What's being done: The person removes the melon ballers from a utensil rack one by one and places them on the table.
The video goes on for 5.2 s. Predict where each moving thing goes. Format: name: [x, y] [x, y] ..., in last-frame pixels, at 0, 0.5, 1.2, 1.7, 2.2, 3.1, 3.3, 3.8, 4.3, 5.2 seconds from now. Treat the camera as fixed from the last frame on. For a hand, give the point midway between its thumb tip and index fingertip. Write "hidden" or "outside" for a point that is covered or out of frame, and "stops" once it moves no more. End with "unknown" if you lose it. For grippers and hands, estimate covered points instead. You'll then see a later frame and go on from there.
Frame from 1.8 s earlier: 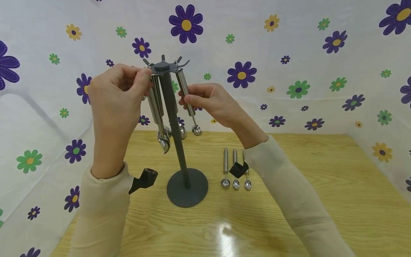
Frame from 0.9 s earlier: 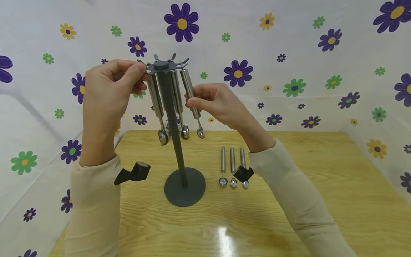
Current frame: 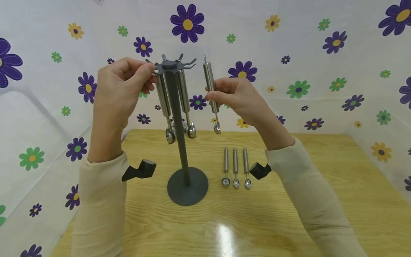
small steel melon baller: [212, 96] [232, 108] [260, 134] [263, 151] [258, 161] [258, 166] [258, 167] [257, 168] [255, 170] [258, 172]
right hand: [209, 97] [228, 111] [255, 133] [257, 148] [252, 155] [255, 160] [254, 162] [253, 163] [252, 164] [219, 135]

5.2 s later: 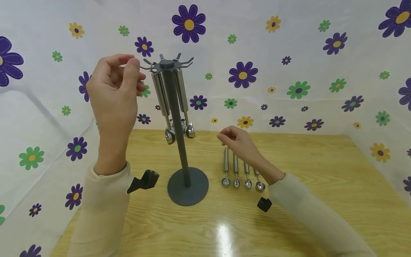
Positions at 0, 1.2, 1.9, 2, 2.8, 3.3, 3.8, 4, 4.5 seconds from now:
large steel melon baller: [184, 106] [189, 105] [206, 107] [205, 107] [217, 101] [234, 108] [247, 123] [253, 128] [268, 145]
large steel melon baller: [183, 127] [173, 129] [190, 103] stops
large steel melon baller: [164, 109] [164, 107] [177, 126] stops
left hand: [141, 61] [158, 69] stops
right hand: [220, 135] [187, 102] [200, 108] [201, 108] [211, 101] [229, 107] [241, 120] [247, 125] [261, 137]

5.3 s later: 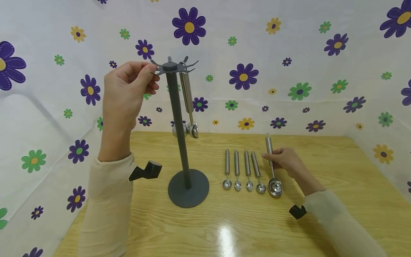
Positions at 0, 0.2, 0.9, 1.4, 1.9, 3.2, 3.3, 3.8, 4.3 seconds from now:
large steel melon baller: [188, 106] [188, 106] [188, 106] [188, 106] [188, 106] [188, 106] [188, 106] [189, 105] [197, 104]
large steel melon baller: [175, 130] [175, 130] [175, 130] [175, 130] [175, 130] [175, 130] [175, 130] [175, 130] [182, 102]
left hand: [159, 69] [159, 69] [159, 69] [159, 69] [159, 69] [150, 66] [157, 68] [164, 71] [157, 68]
right hand: [265, 156] [265, 158] [265, 163] [264, 166] [266, 161] [207, 101] [202, 97] [187, 96] [193, 100]

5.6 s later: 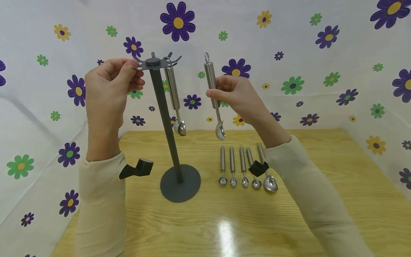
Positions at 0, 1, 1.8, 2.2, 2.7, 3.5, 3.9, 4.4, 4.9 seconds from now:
large steel melon baller: [214, 97] [263, 119] [292, 144] [291, 150] [284, 159] [284, 164] [283, 165] stops
right hand: [210, 94] [257, 113] [283, 133] [282, 139] [276, 147] [276, 152] [275, 155] stops

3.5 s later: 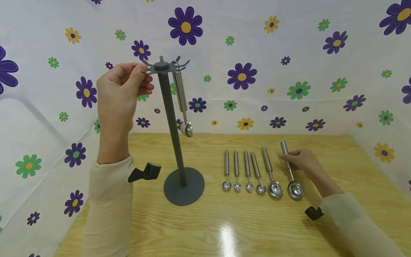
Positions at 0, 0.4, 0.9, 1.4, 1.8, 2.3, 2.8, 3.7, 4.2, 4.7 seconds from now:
right hand: [281, 157] [280, 160] [280, 162] [281, 163] [280, 163] [281, 162] [281, 145] [237, 116] [209, 104] [187, 97]

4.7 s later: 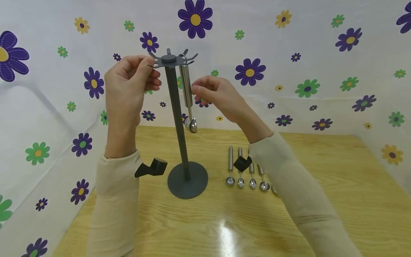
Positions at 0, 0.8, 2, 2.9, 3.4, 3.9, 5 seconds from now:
large steel melon baller: [188, 99] [191, 99] [211, 92] [248, 123] [266, 140] [294, 148] [313, 165]
right hand: [195, 91] [188, 97] [207, 92] [244, 121] [261, 136] [288, 142] [305, 155]

